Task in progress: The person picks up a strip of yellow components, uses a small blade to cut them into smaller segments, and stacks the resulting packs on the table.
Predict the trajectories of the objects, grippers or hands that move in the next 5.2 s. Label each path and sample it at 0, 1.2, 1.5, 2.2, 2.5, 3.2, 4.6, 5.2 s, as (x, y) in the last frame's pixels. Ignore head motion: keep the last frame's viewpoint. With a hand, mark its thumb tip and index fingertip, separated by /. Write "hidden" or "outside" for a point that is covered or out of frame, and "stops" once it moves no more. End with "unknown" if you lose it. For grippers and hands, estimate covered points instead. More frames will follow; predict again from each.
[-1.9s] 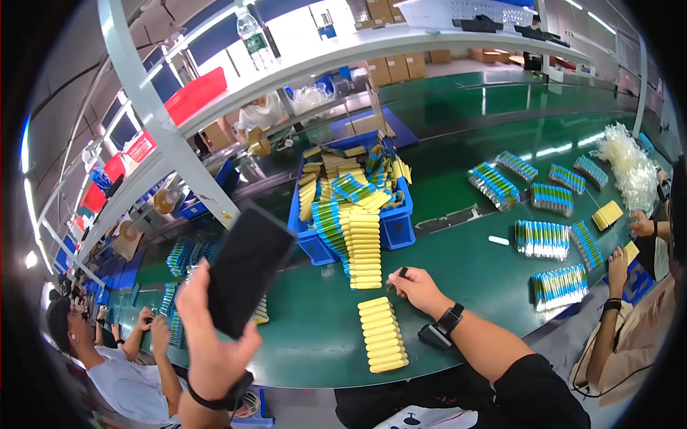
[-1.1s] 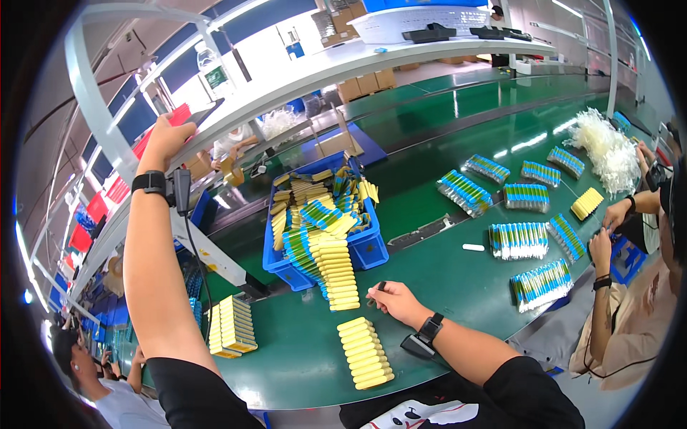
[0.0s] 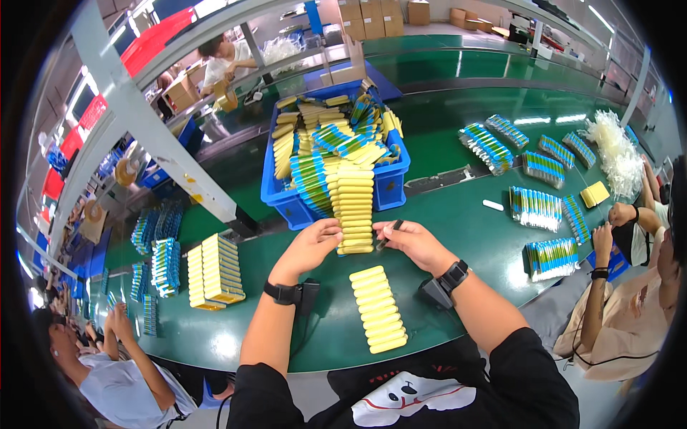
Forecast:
small black cutting blade: (391, 233) outside hidden hidden hidden hidden (405, 328) (396, 268)
yellow and blue component strip: (355, 195) (370, 98) (339, 87) (458, 160) (385, 41) (356, 179) (349, 241) (348, 232)
left hand: (339, 236)/(339, 223) (391, 205)/(348, 142) (398, 186)/(405, 158) (304, 206)/(312, 216) (306, 85)/(314, 97) (308, 202)/(319, 179) (367, 290)/(365, 254) (367, 294)/(358, 248)
right hand: (386, 228)/(376, 231) outside unknown

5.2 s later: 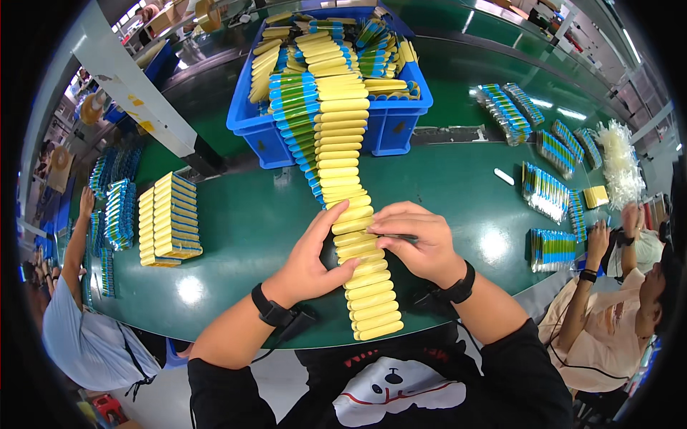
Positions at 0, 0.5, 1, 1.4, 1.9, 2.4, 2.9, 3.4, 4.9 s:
small black cutting blade: (397, 237) (382, 242) (413, 211) (411, 218) (402, 312) (406, 315) (376, 250) (391, 241) (397, 312)
yellow and blue component strip: (341, 182) (340, 184) (335, 149) (343, 145) (355, 171) (345, 185) (346, 181) (349, 176) (344, 190)
left hand: (354, 263)/(349, 203) (350, 263)/(347, 201) (352, 266)/(351, 209) (315, 282)/(333, 211) (353, 276)/(352, 205) (353, 259)/(349, 220) (352, 258)/(349, 208) (354, 261)/(347, 204) (350, 263)/(345, 213)
right hand: (376, 244)/(372, 230) (366, 247)/(362, 239) (413, 208)/(399, 208) (410, 214)/(397, 213) (401, 329)/(394, 327) (407, 330)/(405, 332) (365, 251)/(355, 240) (378, 245)/(372, 235) (398, 331)/(392, 332)

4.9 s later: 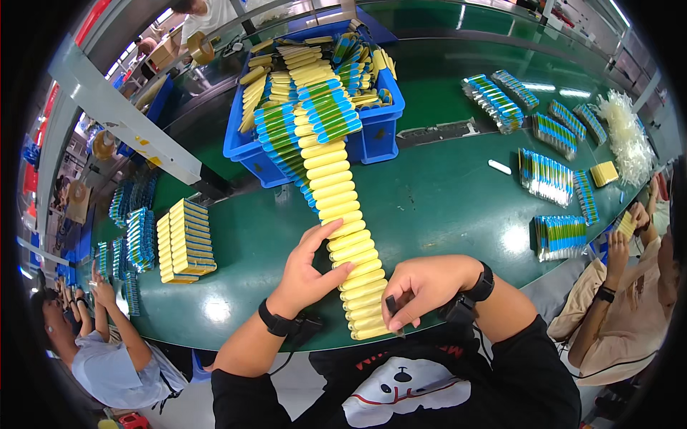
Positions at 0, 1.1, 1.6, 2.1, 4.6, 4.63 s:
small black cutting blade: (393, 311) (414, 176) (353, 132) (416, 57) (410, 273) (415, 276)
yellow and blue component strip: (336, 198) (332, 156) (337, 177) (353, 174) hidden hidden
left hand: (348, 266)/(339, 220) (354, 264)/(341, 209) (354, 289)/(356, 244) (343, 315)/(347, 287) (316, 265)/(296, 217) (316, 271)/(304, 217)
right hand: (394, 330)/(390, 330) (414, 172)/(403, 172) (352, 109)/(348, 126) (410, 56)/(415, 72) (401, 276)/(381, 285) (404, 285)/(384, 292)

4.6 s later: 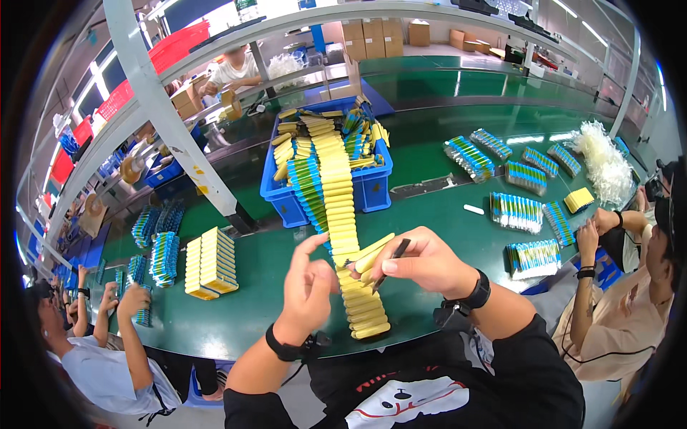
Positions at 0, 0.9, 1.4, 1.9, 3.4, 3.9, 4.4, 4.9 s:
small black cutting blade: (393, 261) (390, 329) (373, 266) (375, 266) hidden (363, 271) (385, 258) (385, 304)
yellow and blue component strip: (338, 193) (345, 223) (342, 220) (342, 222) (344, 229) (340, 224) (340, 209) (343, 218)
left hand: (329, 267)/(321, 237) (357, 280)/(353, 245) (356, 285)/(344, 243) (353, 288)/(340, 243) (345, 280)/(340, 259) (346, 279)/(338, 251) (350, 297)/(346, 262) (341, 284)/(334, 245)
right hand: (386, 266)/(374, 273) (385, 339)/(389, 349) (362, 273)/(356, 262) (367, 271)/(361, 261) (388, 314)/(384, 317) (357, 276)/(350, 267) (377, 265)/(371, 266) (381, 314)/(378, 317)

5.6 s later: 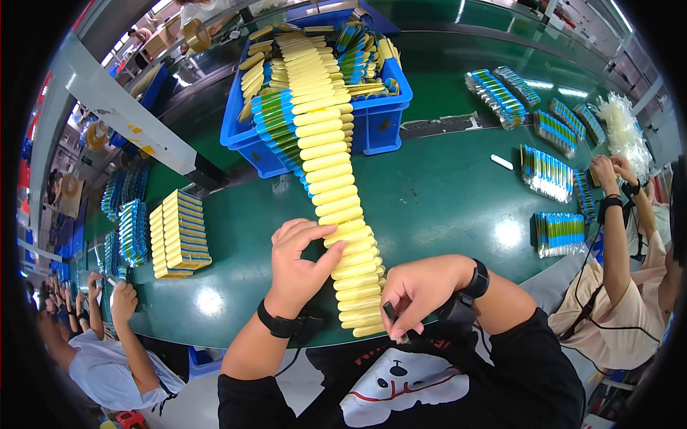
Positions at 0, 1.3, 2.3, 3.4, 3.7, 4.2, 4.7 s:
small black cutting blade: (393, 319) (397, 319) (388, 320) (381, 248) (374, 249) (401, 246) (397, 326)
yellow and blue component strip: (331, 177) (330, 146) (336, 171) (335, 173) (333, 171) (339, 154) (334, 174)
left hand: (340, 246)/(333, 230) (344, 261)/(329, 234) (348, 256)/(341, 217) (351, 257)/(339, 202) (349, 257)/(335, 202) (366, 303)/(367, 243) (352, 259)/(343, 203)
right hand: (397, 337)/(397, 337) (408, 324)/(397, 320) (377, 331)/(376, 333) (364, 251)/(357, 239) (363, 252)/(353, 243) (388, 259)/(380, 255) (396, 345)/(388, 345)

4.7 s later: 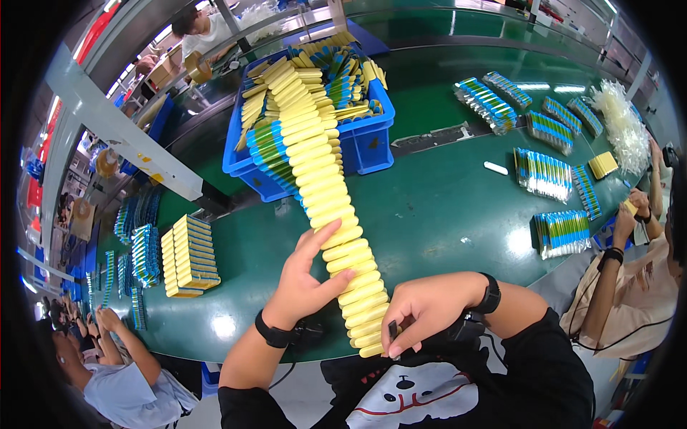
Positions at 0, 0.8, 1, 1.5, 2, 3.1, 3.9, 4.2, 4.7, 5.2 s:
small black cutting blade: (394, 336) (396, 239) (370, 251) (393, 230) (398, 316) (365, 254) (398, 263) (400, 329) (409, 330) (362, 254)
yellow and blue component strip: (325, 193) (329, 196) (324, 194) (320, 172) (328, 188) (327, 195) (336, 170) (330, 191) (332, 198) (327, 189)
left hand: (349, 273)/(337, 221) (354, 270)/(338, 222) (353, 273)/(330, 219) (347, 284)/(325, 225) (348, 298)/(327, 229) (353, 276)/(330, 217) (368, 333)/(367, 267) (342, 289)/(327, 225) (353, 264)/(334, 218) (350, 262)/(333, 216)
right hand: (392, 354)/(386, 354) (383, 265)/(373, 260) (359, 259)/(348, 249) (379, 240)/(372, 234) (397, 333)/(391, 335) (356, 262)/(346, 250) (385, 279)/(377, 277) (400, 349)/(397, 348) (404, 343)/(406, 344) (355, 261)/(343, 249)

